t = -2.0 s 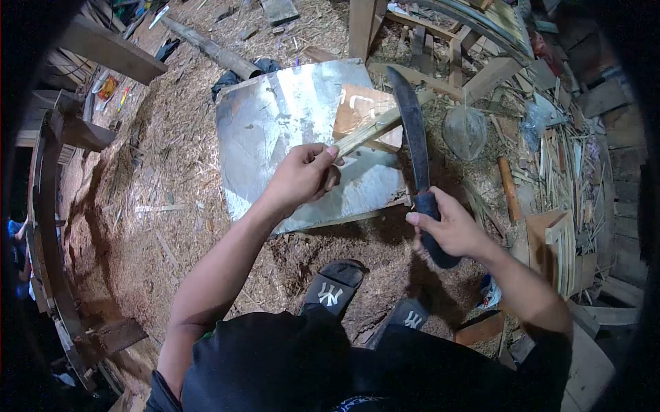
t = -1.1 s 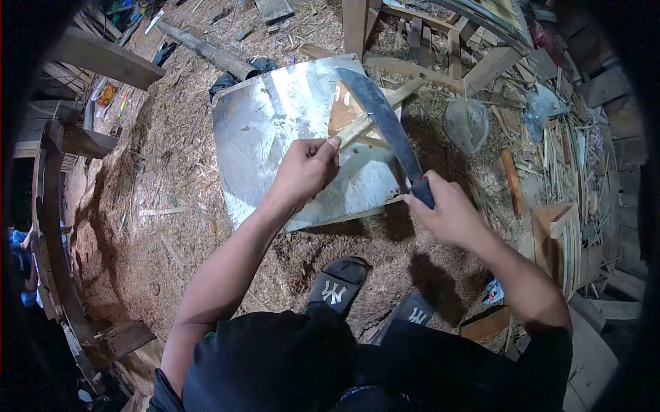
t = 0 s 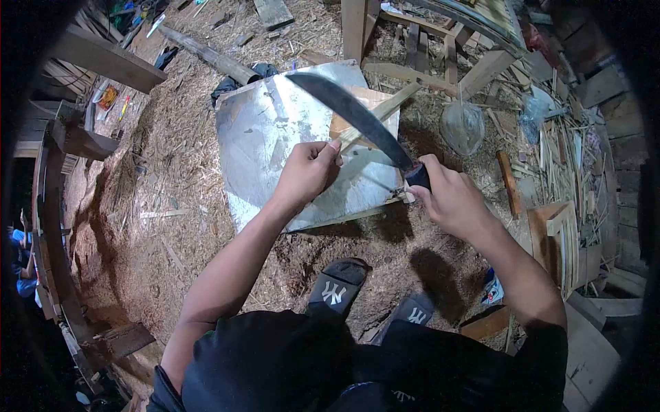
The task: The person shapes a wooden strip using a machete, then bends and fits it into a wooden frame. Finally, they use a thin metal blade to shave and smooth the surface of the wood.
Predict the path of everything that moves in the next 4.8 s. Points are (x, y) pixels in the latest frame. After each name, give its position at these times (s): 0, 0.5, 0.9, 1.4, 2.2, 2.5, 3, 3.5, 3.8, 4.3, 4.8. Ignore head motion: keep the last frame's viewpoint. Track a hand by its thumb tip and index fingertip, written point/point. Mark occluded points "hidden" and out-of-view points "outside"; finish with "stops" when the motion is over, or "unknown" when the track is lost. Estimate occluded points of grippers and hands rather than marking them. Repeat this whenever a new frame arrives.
machete with black handle: (379, 136) (380, 163) (379, 158) (379, 159) (392, 142) (428, 143) (411, 162) (427, 163) (388, 167) (403, 162) (408, 163)
thin pale wooden strip: (378, 113) (373, 119) (374, 115) (371, 115) (369, 111) (364, 115) (366, 116) (366, 112) (367, 111) (370, 107) (368, 103)
left hand: (337, 140)/(338, 166) (330, 144)/(342, 160) (324, 146)/(338, 163) (328, 144)/(335, 163) (329, 140)/(336, 159) (330, 137)/(335, 148) (326, 128)/(326, 135) (326, 126)/(316, 130) (324, 134)/(313, 138) (328, 137)/(313, 140) (326, 130)/(314, 135)
right hand: (418, 186)/(425, 167) (413, 204)/(416, 177) (403, 185)/(415, 177) (403, 183)/(415, 184) (411, 173)/(419, 187) (439, 171)/(431, 184) (434, 176)/(411, 205) (444, 174)/(425, 198) (407, 208)/(416, 197) (422, 198)/(436, 191) (427, 194)/(443, 190)

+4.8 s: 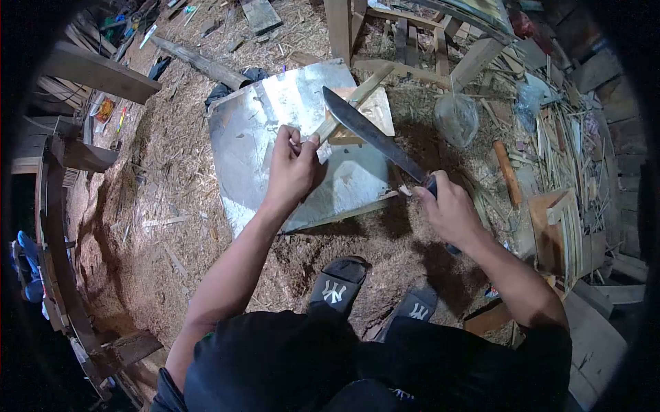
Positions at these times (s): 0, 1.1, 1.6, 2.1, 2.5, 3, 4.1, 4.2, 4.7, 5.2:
machete with black handle: (398, 158) (406, 164) (426, 203) (441, 157) (410, 170) (414, 172) (410, 174) (400, 196) (415, 168) (432, 167)
left hand: (313, 130)/(302, 136) (310, 129)/(311, 130) stops
right hand: (419, 187)/(436, 183) (430, 188)/(422, 213) (417, 204)/(425, 214) (451, 168)/(442, 193) (429, 193)/(431, 219) (432, 189)/(436, 211) (431, 201)/(433, 221) (425, 209)/(428, 229) (437, 191)/(436, 211) (444, 180)/(443, 205)

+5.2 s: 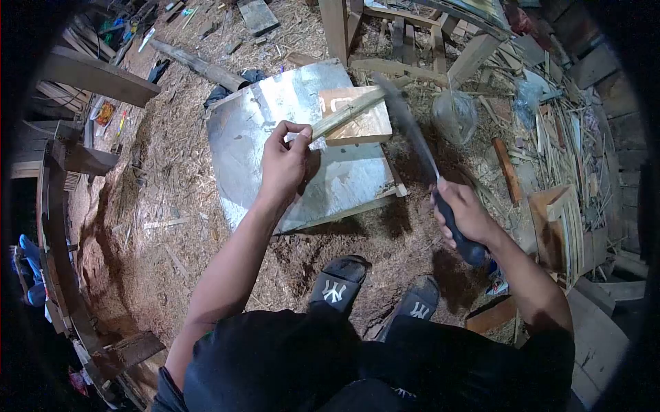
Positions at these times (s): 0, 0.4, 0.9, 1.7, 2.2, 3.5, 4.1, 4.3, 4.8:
machete with black handle: (429, 165) (396, 195) (414, 166) (400, 194) (415, 169) (412, 175) (467, 177) (464, 182) (486, 252)
thin pale wooden strip: (354, 108) (352, 106) (357, 107) (355, 108) (360, 109) (364, 107) (366, 109) (368, 105) (414, 123)
left hand: (308, 126)/(309, 131) (305, 126)/(306, 131) (309, 125)/(309, 131) (305, 126)/(306, 133) (308, 125)/(310, 130) (309, 126)/(313, 129) (314, 128)/(316, 129) (316, 131)/(316, 130) (348, 149)/(346, 140)
right hand: (441, 178)/(440, 203) (419, 214)/(425, 234) (435, 190)/(437, 211) (424, 206)/(428, 226) (438, 191)/(436, 213) (435, 200)/(435, 221) (470, 193)/(476, 198) (471, 195)/(481, 197) (435, 131)/(404, 149)

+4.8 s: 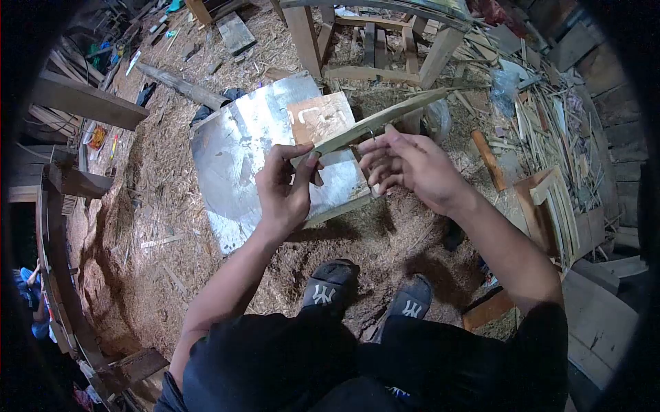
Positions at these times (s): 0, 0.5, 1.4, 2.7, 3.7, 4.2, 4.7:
thin pale wooden strip: (371, 123) (391, 133) (384, 140) stops
left hand: (312, 154)/(309, 146) (325, 159)/(326, 142) (334, 170)/(331, 164) (338, 169)/(335, 167) (335, 172)/(334, 167) (331, 172)/(332, 163) (334, 163)/(330, 168)
right hand: (390, 127)/(365, 148) (393, 135)/(399, 165) (383, 152)/(392, 151) (393, 156)/(400, 158) (385, 155)/(394, 158) (383, 148)/(374, 166) (379, 155)/(380, 168)

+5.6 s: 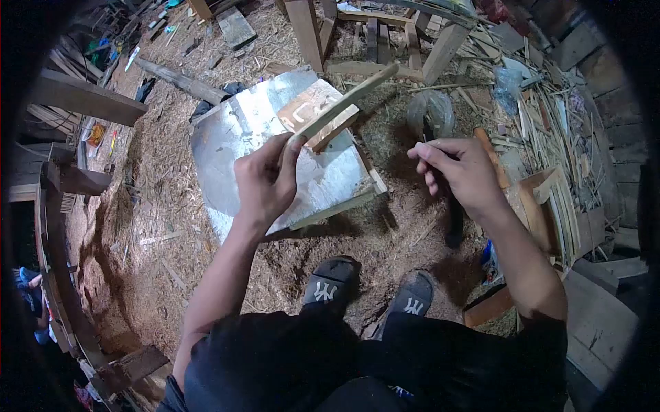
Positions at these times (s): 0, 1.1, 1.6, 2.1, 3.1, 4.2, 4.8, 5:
thin pale wooden strip: (340, 105) (337, 120) (337, 120) (342, 126) (376, 124) (574, 234) (569, 235) (568, 236)
left hand: (297, 138)/(295, 135) (282, 136)/(292, 145) (270, 127)/(284, 130) (274, 137)/(283, 132) (301, 118)/(302, 111) (565, 180)/(561, 175) stops
right hand: (420, 145)/(414, 155) (431, 136)/(430, 141) (436, 131)/(435, 135) (405, 113)/(395, 119) (448, 129)/(441, 127) (578, 278)/(580, 277) (568, 280)/(572, 277) (566, 281)/(572, 278)

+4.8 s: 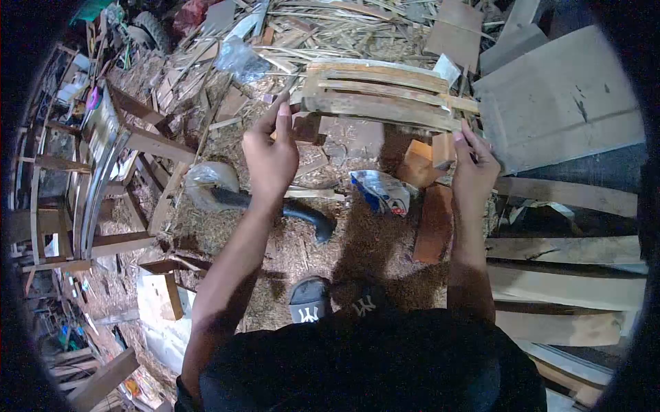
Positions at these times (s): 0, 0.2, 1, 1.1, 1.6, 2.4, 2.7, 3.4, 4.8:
thin pale wooden strip: (382, 110) (382, 111) (391, 116) (392, 116) (391, 116) (384, 110) (353, 111) (150, 235) (131, 347)
left hand: (286, 104)/(287, 96) (288, 104)/(287, 95) (304, 106)/(298, 92) (302, 108)/(296, 96) (300, 106)/(295, 96) (296, 104)/(292, 95) (252, 107)/(254, 102) (105, 274)/(104, 256) (112, 372)/(110, 367)
right hand: (458, 132)/(462, 119) (457, 137)/(463, 121) (462, 139)/(465, 124) (463, 137)/(464, 123) (460, 136)/(460, 125) (467, 129)/(471, 120) (454, 118)/(449, 123) (218, 180)/(230, 193) (167, 287)/(164, 278)

